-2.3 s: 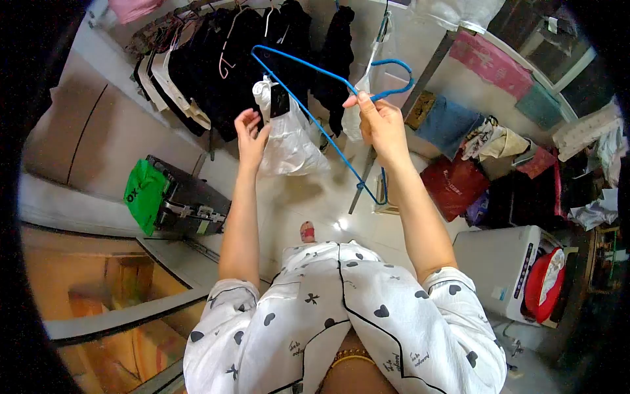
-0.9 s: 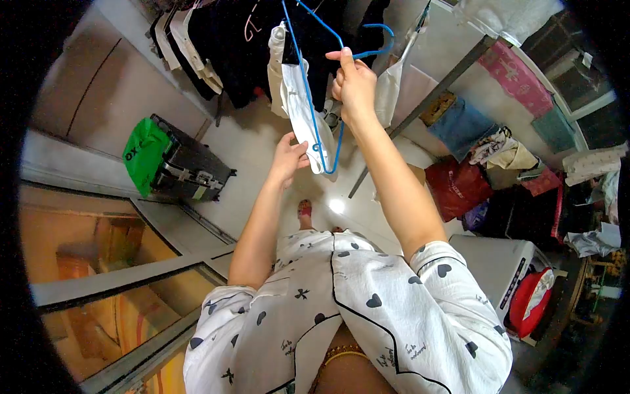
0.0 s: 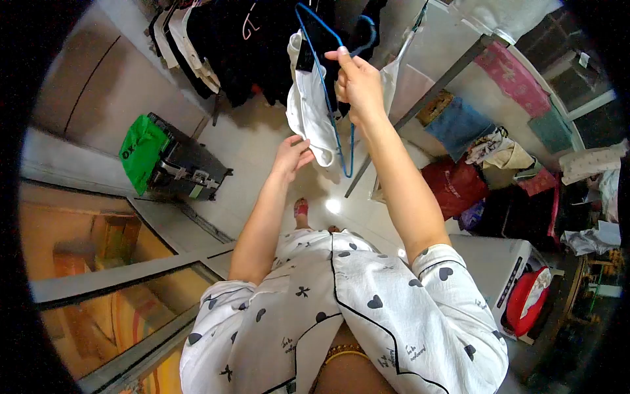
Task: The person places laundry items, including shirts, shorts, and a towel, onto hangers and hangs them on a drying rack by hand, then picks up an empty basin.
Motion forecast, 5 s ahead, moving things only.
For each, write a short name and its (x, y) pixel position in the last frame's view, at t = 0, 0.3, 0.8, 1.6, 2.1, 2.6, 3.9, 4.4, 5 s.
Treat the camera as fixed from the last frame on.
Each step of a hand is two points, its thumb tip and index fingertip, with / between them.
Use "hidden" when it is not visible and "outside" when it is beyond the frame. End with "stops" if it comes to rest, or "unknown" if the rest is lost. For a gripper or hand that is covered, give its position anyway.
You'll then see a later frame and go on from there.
blue plastic hanger: (333, 79) (326, 80) (299, 98) (156, 74) (95, 23) hidden hidden hidden hidden
white shorts with black label: (309, 108) (331, 139) (318, 175) (215, 163) (115, 153) (51, 113) hidden hidden hidden
left hand: (305, 143)/(306, 138) (297, 137)/(287, 122) (271, 83)/(271, 75) (117, 83)/(120, 70) unknown
right hand: (343, 51)/(329, 61) (327, 51)/(320, 65) (309, 78)/(311, 81) (288, 32)/(285, 32) outside unknown

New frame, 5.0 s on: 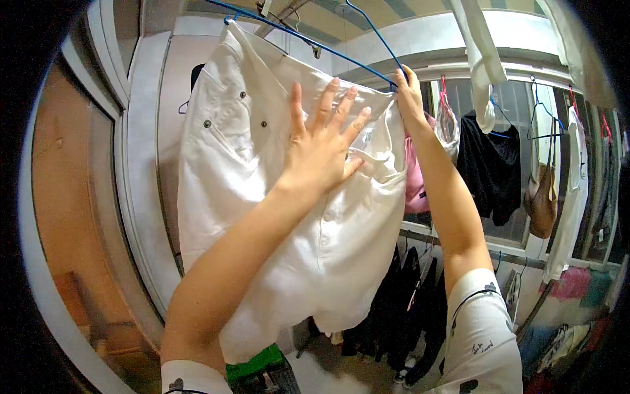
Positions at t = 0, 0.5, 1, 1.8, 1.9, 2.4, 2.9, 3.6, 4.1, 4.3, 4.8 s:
white shorts with black label: (293, 202) (314, 213) (314, 213) (314, 213) (314, 213) hidden hidden hidden hidden hidden hidden
left hand: (361, 160)/(370, 114) (351, 221)/(365, 176) (379, 374)/(380, 351) unknown
right hand: (398, 71)/(400, 67) (385, 194)/(406, 161) (387, 377)/(379, 361) outside unknown

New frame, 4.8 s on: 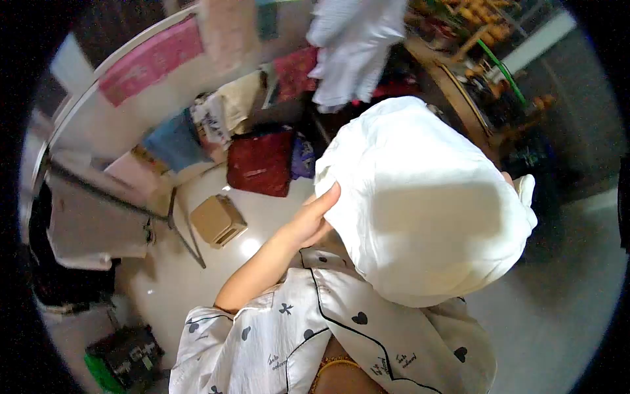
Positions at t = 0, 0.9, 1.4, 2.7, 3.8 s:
white shorts: (423, 202) (147, 294) (146, 320) (168, 307) (150, 370)
left hand: (334, 184)/(354, 174) (156, 282)/(164, 282) (129, 312)/(131, 304) (182, 345)/(183, 347) outside/(182, 391)
right hand: (519, 179)/(508, 154) (190, 324)/(184, 283) (163, 318)/(151, 289) (137, 314)/(139, 320) (149, 314)/(142, 322)

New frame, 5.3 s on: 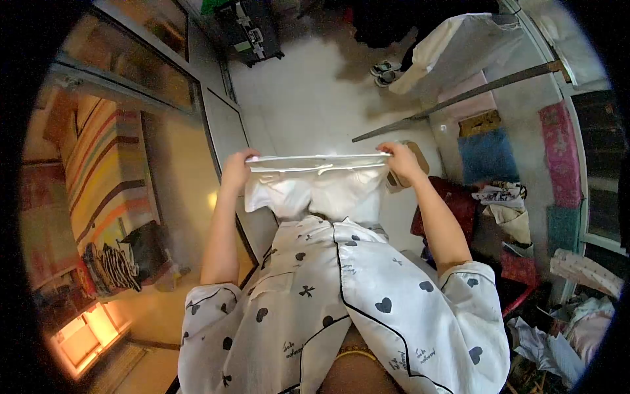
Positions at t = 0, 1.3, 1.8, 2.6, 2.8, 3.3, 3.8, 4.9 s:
white shorts: (317, 185) (292, 76) (297, 154) (315, 63) (322, 44) (310, 21) (305, 3) (417, 82)
left hand: (250, 165)/(257, 153) (248, 150)/(264, 132) (227, 143)/(237, 122) (239, 43)/(241, 23) (250, 21)/(247, 2) outside outside (446, 10)/(472, 7)
right hand: (389, 159)/(381, 151) (366, 133)/(351, 122) (378, 127)/(368, 121) (409, 69)/(400, 61) (407, 59)/(400, 52) (385, 44)/(379, 41) (310, 48)/(331, 29) (412, 159)/(421, 159)

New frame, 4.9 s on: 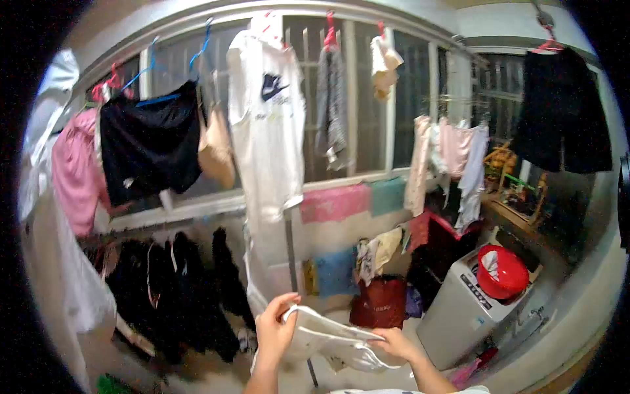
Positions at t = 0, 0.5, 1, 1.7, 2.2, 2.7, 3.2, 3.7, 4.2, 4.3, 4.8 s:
white shorts: (330, 340) (267, 360) (227, 380) outside outside hidden hidden hidden hidden hidden hidden
left hand: (294, 313)/(294, 295) (212, 337)/(208, 322) (175, 365)/(173, 361) outside unknown
right hand: (370, 343)/(368, 338) (312, 354)/(310, 351) (265, 367)/(267, 364) (209, 389)/(200, 389) outside unknown

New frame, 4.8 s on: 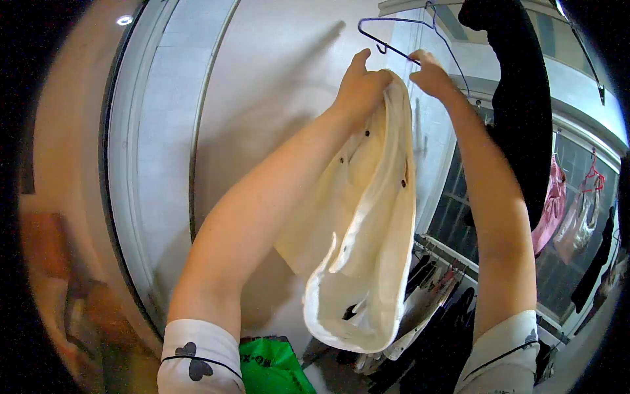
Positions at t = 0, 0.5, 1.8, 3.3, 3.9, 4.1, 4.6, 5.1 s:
white shorts: (356, 227) (358, 197) (315, 209) hidden hidden hidden hidden hidden
purple wire hanger: (418, 41) (400, 16) (431, 30) outside hidden hidden hidden hidden
left hand: (387, 76)/(367, 56) (393, 54)/(387, 36) (354, 60)/(352, 50) outside unknown
right hand: (412, 72)/(409, 58) (390, 54)/(387, 44) (428, 51)/(430, 72) outside unknown

